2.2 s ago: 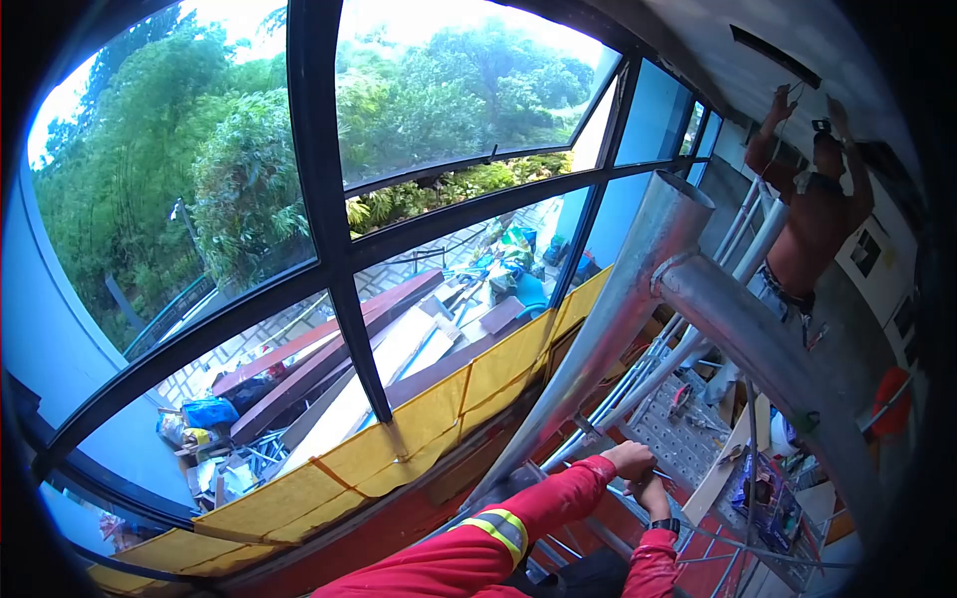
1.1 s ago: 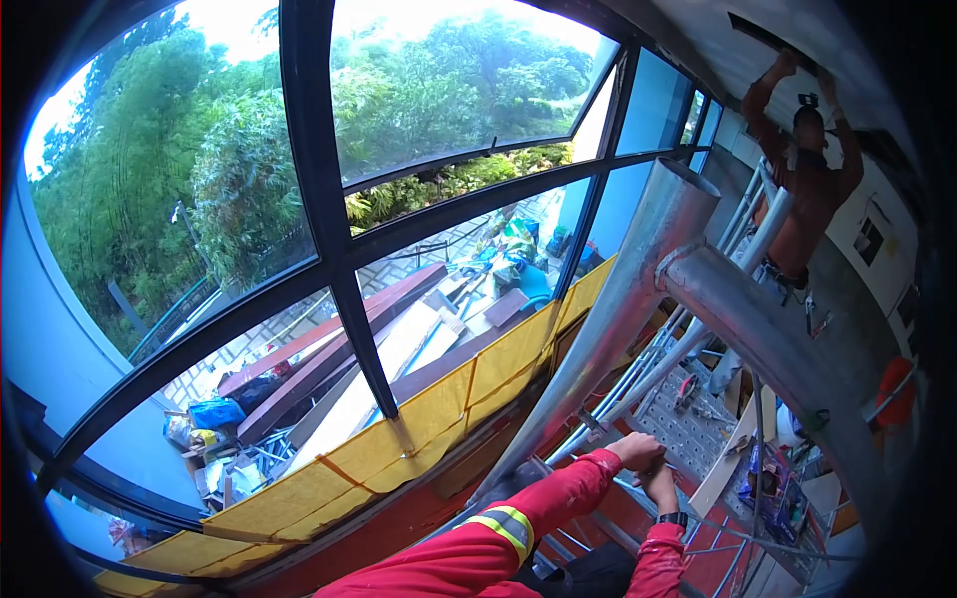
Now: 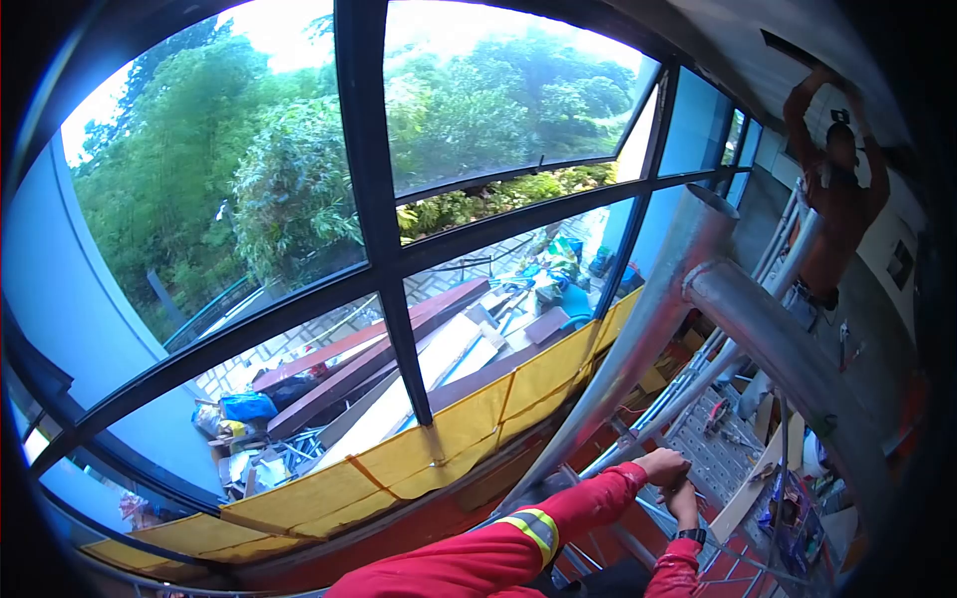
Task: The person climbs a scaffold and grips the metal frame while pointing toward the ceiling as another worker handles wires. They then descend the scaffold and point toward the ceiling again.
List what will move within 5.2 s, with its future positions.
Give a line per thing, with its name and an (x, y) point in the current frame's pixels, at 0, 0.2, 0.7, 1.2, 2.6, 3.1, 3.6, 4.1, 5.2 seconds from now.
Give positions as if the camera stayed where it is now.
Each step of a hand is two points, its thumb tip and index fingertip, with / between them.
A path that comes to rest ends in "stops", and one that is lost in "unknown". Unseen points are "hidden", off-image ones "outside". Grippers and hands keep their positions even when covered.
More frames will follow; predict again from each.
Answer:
left hand: (672, 478)/(682, 470) (675, 478)/(680, 470) (673, 476)/(681, 467) (673, 478)/(680, 470) (656, 500)/(656, 494) (654, 502)/(657, 493) (656, 499)/(659, 491) (653, 501)/(658, 494) (653, 492)/(655, 484)
right hand: (665, 486)/(665, 478) (666, 487)/(666, 482) (667, 485)/(669, 476) (663, 487)/(667, 476) (640, 509)/(646, 501) (638, 508)/(646, 500) (640, 507)/(648, 501) (641, 509)/(651, 500) (636, 501)/(647, 495)

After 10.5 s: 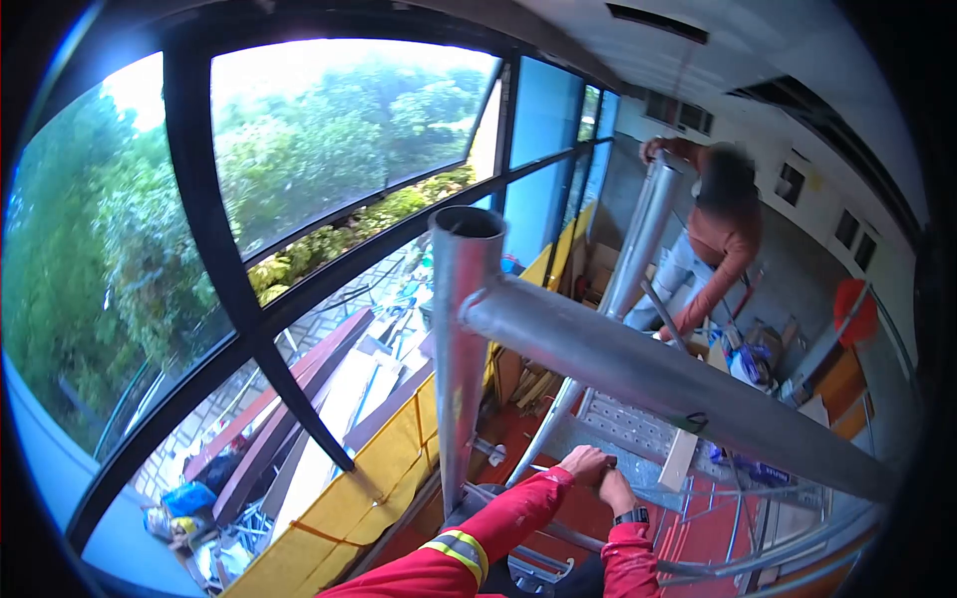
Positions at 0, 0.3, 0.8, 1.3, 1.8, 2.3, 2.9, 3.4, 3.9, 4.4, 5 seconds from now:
screwdriver with a thin metal shaft: (610, 462) (613, 458) (609, 462) (614, 466) (612, 468) (614, 471) (617, 475) (613, 475) (610, 473) (606, 473) (606, 481)
left hand: (597, 472)/(609, 462) (598, 474)/(607, 466) (594, 478)/(604, 470) (589, 482)/(601, 472) (589, 480)/(601, 472) (592, 481)/(602, 473) (591, 486)/(602, 476) (588, 489)/(594, 481) stops
right hand: (591, 483)/(597, 474) (584, 485)/(595, 475) (581, 486)/(591, 476) (580, 484)/(590, 480) (577, 488)/(586, 477) (579, 490)/(586, 477) (577, 493)/(588, 483) (570, 497)/(579, 493) stops

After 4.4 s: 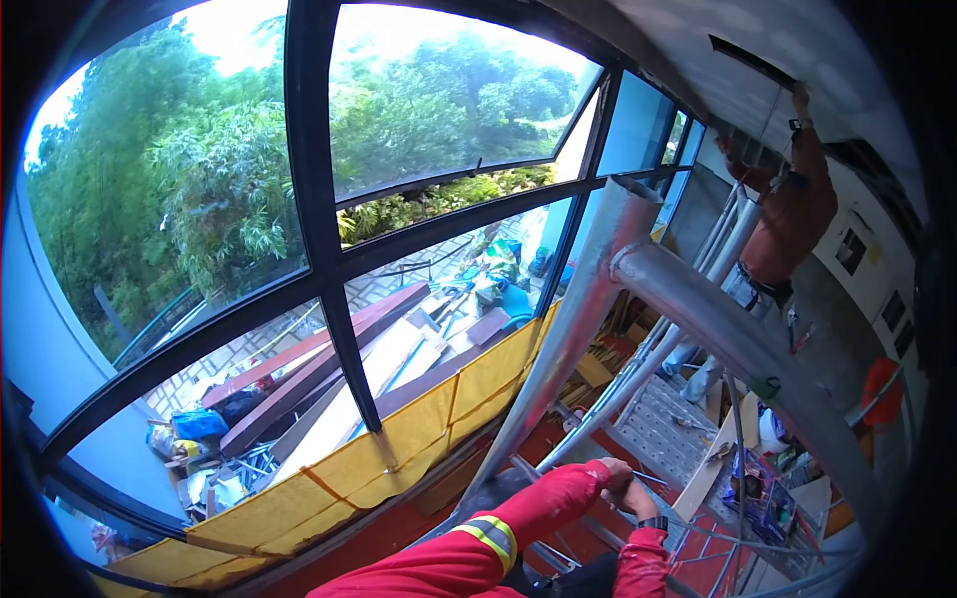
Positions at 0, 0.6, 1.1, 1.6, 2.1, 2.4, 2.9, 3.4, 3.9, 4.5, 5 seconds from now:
screwdriver with a thin metal shaft: (640, 475) (638, 483) (639, 482) (592, 491) (591, 499) (593, 500) (594, 493) hidden hidden hidden hidden
left hand: (620, 491)/(623, 485) (623, 490)/(624, 483) (622, 488)/(630, 481) (286, 363)/(285, 343) (178, 302)/(161, 301) (77, 387)/(80, 396) (219, 499)/(247, 494) unknown
right hand: (603, 491)/(607, 489) (605, 496)/(608, 494) (606, 501)/(607, 493) (585, 500)/(592, 490) (581, 507)/(587, 496) (583, 507)/(588, 496) (584, 503)/(592, 493) (622, 518)/(624, 527) (627, 529)/(619, 548) (626, 526)/(616, 541) (629, 523)/(623, 536)

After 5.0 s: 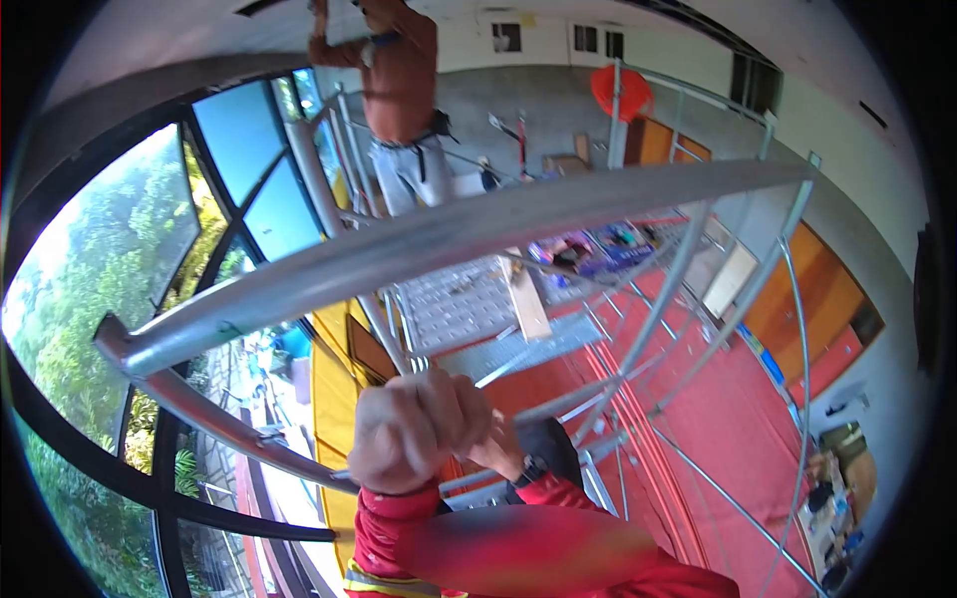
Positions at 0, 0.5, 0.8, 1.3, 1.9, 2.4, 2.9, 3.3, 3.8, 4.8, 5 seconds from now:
left hand: (368, 405)/(406, 444) (164, 280)/(176, 347) (163, 302)/(176, 348) (180, 301)/(201, 332) (169, 292)/(188, 338) (169, 291)/(193, 327) unknown
right hand: (451, 426)/(466, 434) (449, 427)/(468, 435) (445, 318)/(417, 328) (536, 166)/(534, 199) (495, 174)/(489, 150) (533, 197)/(522, 199) (502, 194)/(515, 221) (512, 194)/(526, 224) (517, 182)/(525, 211) (492, 187)/(495, 152) (540, 187)/(515, 138)

